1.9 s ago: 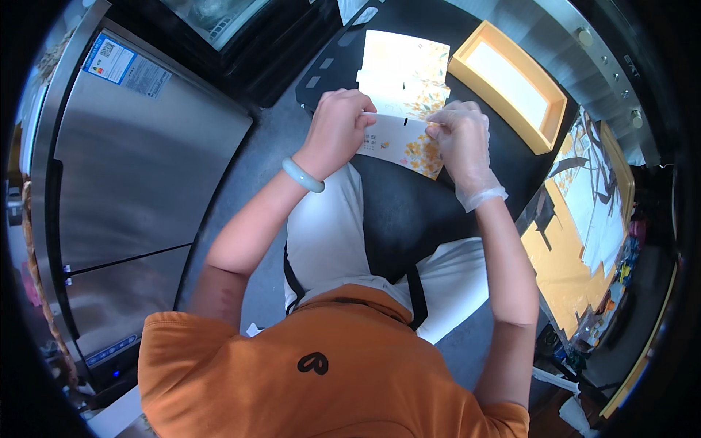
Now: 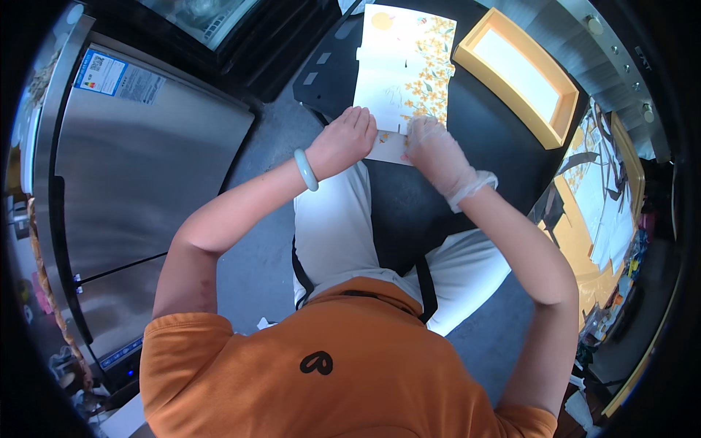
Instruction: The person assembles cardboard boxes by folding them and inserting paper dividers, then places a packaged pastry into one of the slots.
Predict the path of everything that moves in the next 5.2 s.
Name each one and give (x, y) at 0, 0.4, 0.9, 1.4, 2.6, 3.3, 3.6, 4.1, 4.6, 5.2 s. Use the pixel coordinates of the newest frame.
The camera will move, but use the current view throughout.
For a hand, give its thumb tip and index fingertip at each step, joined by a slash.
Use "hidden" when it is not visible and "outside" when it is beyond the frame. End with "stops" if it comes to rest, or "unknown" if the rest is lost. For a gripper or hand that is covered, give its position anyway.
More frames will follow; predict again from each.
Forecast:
white floral paper insert: (403, 93) (403, 83) (385, 98) (391, 107) (393, 110) (352, 76) (361, 93) (364, 160) (341, 174) (350, 173)
yellow cardboard box tray: (516, 77) (516, 77) (516, 77) (516, 77) (516, 77) (507, 77) (483, 109) (472, 103) (466, 102) (464, 106)
left hand: (363, 133)/(370, 117) (358, 108)/(359, 103) (332, 107)/(339, 103) (348, 117)/(349, 112) (404, 72)/(402, 68) (328, 41)/(329, 35) (360, 62)/(366, 56) (370, 143)/(378, 139) (324, 167)/(335, 159) (332, 164)/(345, 160)
right hand: (413, 142)/(425, 131) (411, 131)/(423, 116) (419, 93)/(430, 85) (411, 75)/(408, 67) (438, 81)/(437, 80) (517, 115)/(509, 106) (494, 130)/(493, 121) (498, 63)/(499, 49) (457, 56)/(462, 49) (497, 74)/(498, 63)

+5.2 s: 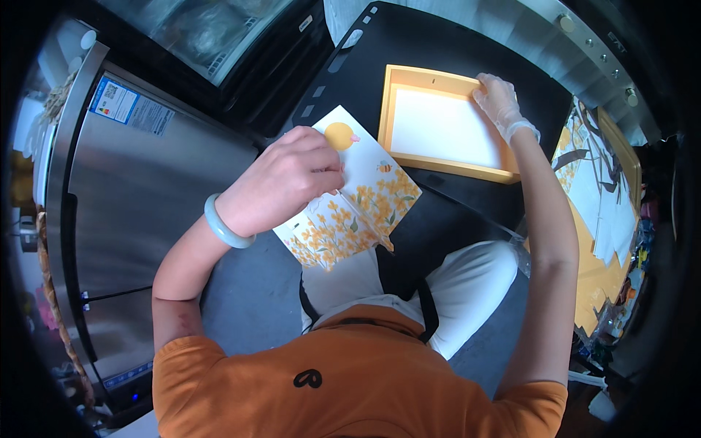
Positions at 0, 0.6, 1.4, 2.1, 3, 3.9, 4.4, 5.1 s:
white floral paper insert: (342, 194) (320, 192) (280, 184) (277, 188) (276, 191) (276, 193) (309, 196) (419, 125)
yellow cardboard box tray: (449, 126) (437, 131) (427, 147) (425, 145) (424, 141) (424, 134) (421, 141) (421, 141)
left hand: (326, 187)/(336, 182) (290, 188)/(297, 180) (241, 184)/(241, 175) (239, 189)/(241, 179) (240, 191)/(240, 181) (240, 193)/(241, 182) (285, 196)/(288, 185) (396, 148)/(366, 175)
right hand: (477, 90)/(477, 80) (473, 184)/(472, 161) (473, 209)/(466, 197) (411, 195)/(405, 179) (407, 184)/(406, 176) (414, 191)/(421, 185) (396, 178)/(398, 150) (466, 127)/(471, 112)

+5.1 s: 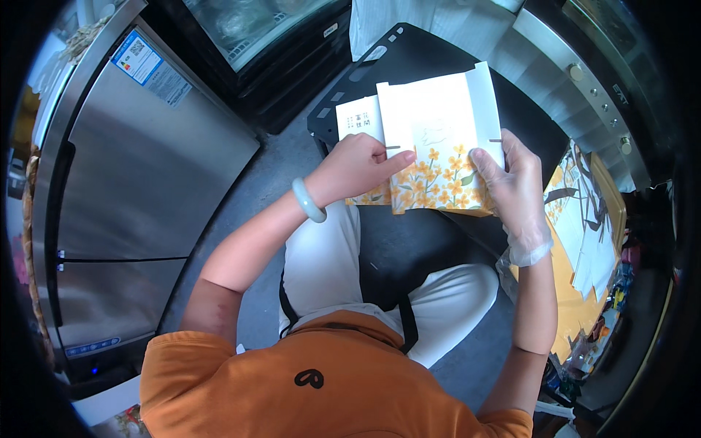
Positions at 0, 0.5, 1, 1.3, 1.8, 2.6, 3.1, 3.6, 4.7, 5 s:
white floral paper insert: (433, 142) (444, 144) (432, 157) (431, 157) (424, 157) (421, 163) (419, 164) (420, 161) (419, 187) (422, 194)
yellow cardboard box tray: (466, 210) (466, 210) (466, 210) (466, 210) (466, 210) (421, 157) (419, 157) (419, 155) (420, 177) (411, 177)
left hand: (407, 160)/(373, 181) (426, 143)/(411, 146) (416, 157)/(403, 158) (415, 153)/(399, 160) (404, 174)/(398, 164) (405, 146)/(392, 155) (404, 148)/(391, 155) (407, 134)/(393, 141) (402, 174)/(385, 181) (406, 186)/(392, 192)
right hand: (475, 151)/(481, 138) (474, 157)/(481, 155) (453, 165)/(459, 167) (457, 153)/(458, 163) (448, 171)/(451, 162) (440, 159)/(442, 181) (443, 126)/(446, 141) (442, 126)/(444, 141) (439, 186)/(448, 200) (444, 198)/(446, 215)

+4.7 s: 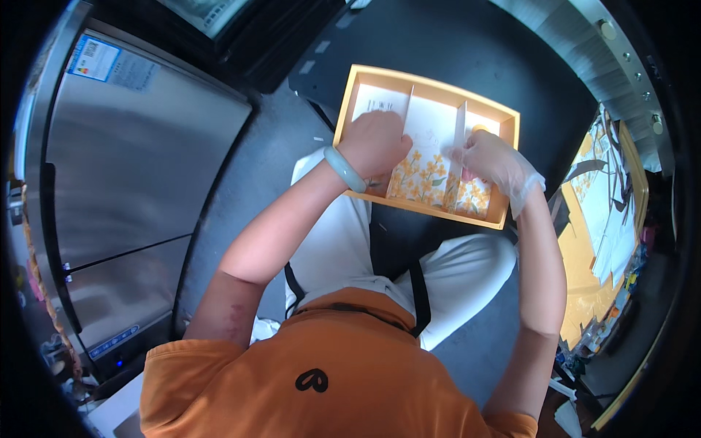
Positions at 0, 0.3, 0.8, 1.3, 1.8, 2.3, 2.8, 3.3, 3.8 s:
white floral paper insert: (428, 148) (431, 157) (436, 132) (435, 147) (435, 160) (422, 183) (419, 191) (404, 138) (419, 99)
yellow cardboard box tray: (427, 147) (420, 147) (434, 126) (441, 149) (440, 165) (432, 185) (428, 194) (407, 136) (419, 96)
left hand: (407, 135)/(388, 143) (412, 152)/(395, 157) (385, 133)/(376, 128) (390, 172)/(398, 167) (377, 175)/(394, 165) (378, 183)/(380, 158) (365, 172)/(376, 143) (332, 107)/(358, 107) (356, 117)/(361, 124)
right hand: (452, 149)/(463, 165) (458, 164)/(460, 184) (431, 171)/(428, 162) (419, 176)/(418, 171) (404, 184)/(402, 176) (398, 142)/(401, 138) (392, 155)/(391, 155) (459, 154)/(470, 116) (613, 285)/(619, 284)

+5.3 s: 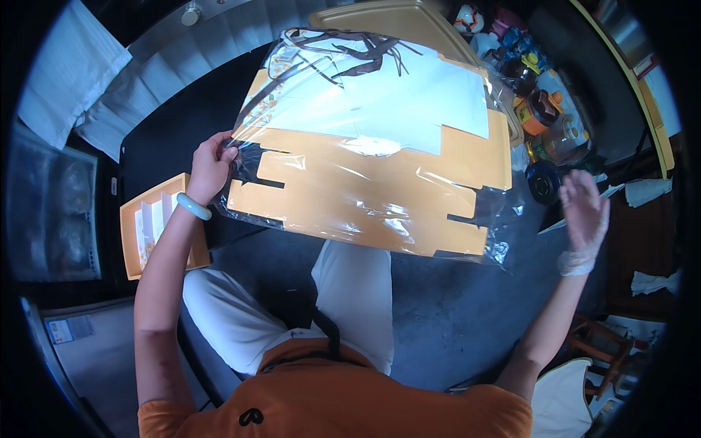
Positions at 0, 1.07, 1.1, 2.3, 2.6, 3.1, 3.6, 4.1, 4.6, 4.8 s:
clear plastic bag of flat box sheets: (372, 148) (359, 150) stops
white slotted divider strip: hidden (373, 119) (373, 119) (371, 122) (369, 118) (382, 129) (398, 139) (427, 151) (415, 151) (416, 151)
right hand: (602, 194)/(579, 172) (392, 163)/(385, 126) (390, 161)/(383, 124) (386, 158)/(397, 139) (383, 155)/(393, 133) (406, 158)/(403, 134) (448, 178)/(434, 140) (472, 179)/(466, 143) (478, 182)/(464, 157) (482, 185)/(467, 165)

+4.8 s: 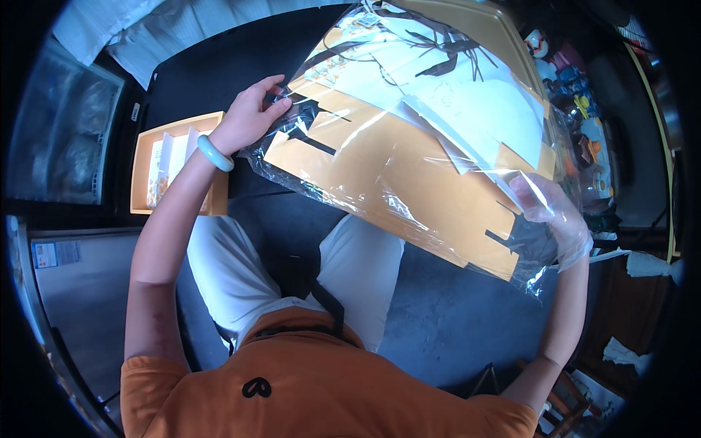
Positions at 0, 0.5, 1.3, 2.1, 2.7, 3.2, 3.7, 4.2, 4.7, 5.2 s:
clear plastic bag of flat box sheets: (409, 140) (409, 143) (426, 141) stops
white slotted divider strip: (476, 159) (490, 174) (606, 243) (231, 150) (176, 254) (171, 273) (206, 279) (218, 275) (220, 283) (220, 290)
left hand: (291, 102)/(284, 78) (276, 101)/(272, 75) (252, 112)/(251, 79) (263, 199)/(249, 120) (193, 260)/(186, 222) (172, 283)/(169, 268) (202, 287)/(203, 277) (210, 285)/(210, 280) (222, 295)/(214, 274) (220, 300)/(217, 291)
right hand: (529, 213)/(516, 188) (540, 222)/(540, 182) (616, 318)/(615, 295) (321, 271)/(332, 197) (221, 242)/(205, 225) (212, 271)/(200, 264) (234, 271)/(231, 267) (244, 265)/(237, 258) (233, 275)/(232, 268) (231, 285)/(232, 281)

